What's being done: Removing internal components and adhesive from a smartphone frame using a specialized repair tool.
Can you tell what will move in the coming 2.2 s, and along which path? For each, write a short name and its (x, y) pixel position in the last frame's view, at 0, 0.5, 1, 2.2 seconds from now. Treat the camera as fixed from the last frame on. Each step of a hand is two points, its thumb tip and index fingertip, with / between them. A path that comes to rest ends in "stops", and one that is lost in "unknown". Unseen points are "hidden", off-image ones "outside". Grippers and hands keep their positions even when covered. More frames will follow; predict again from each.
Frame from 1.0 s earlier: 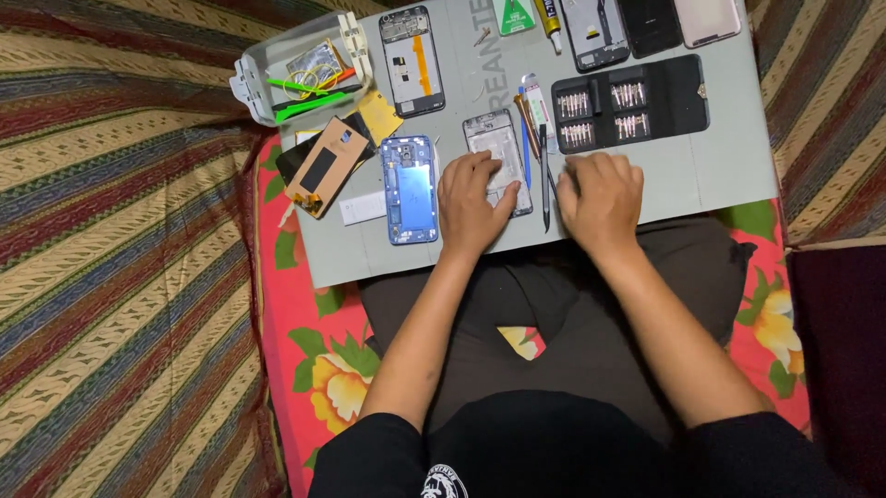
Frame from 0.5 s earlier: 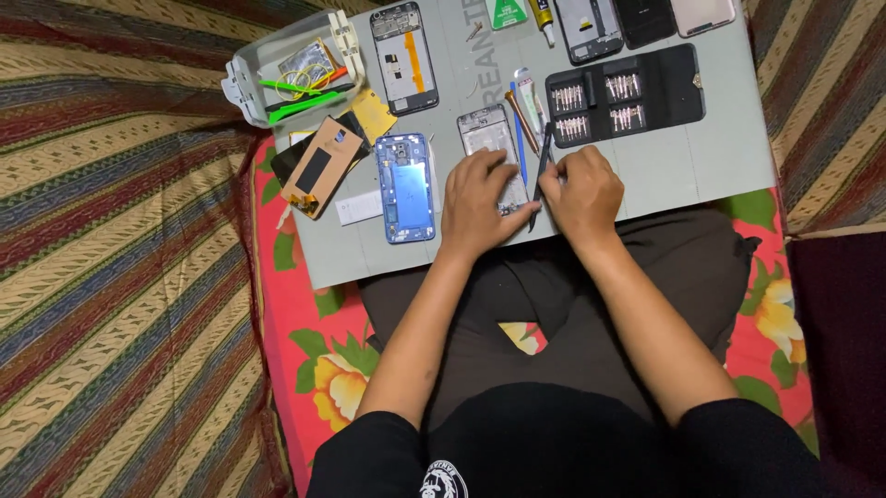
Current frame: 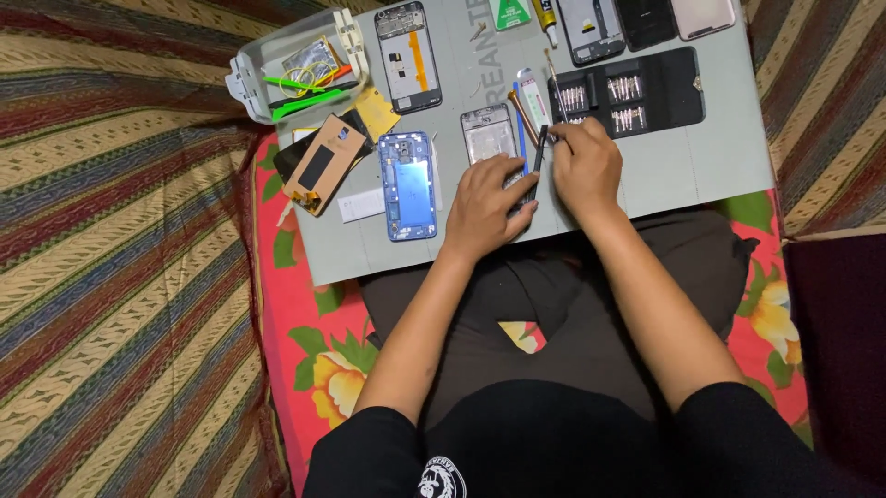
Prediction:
thin silver metal spudger: (556, 91) (538, 89) (547, 87) hidden
gold precision screwdriver: (525, 122) (524, 121) (534, 129) (606, 103)
blue plastic spudger: (522, 144) (522, 144) hidden (520, 122)
left hand: (537, 202)/(536, 176) (539, 199)/(529, 170) (538, 196)/(528, 164) (522, 192)/(526, 155)
right hand: (568, 141)/(553, 137) (531, 139)/(540, 141) (539, 139)/(547, 144) (538, 167)/(546, 169)

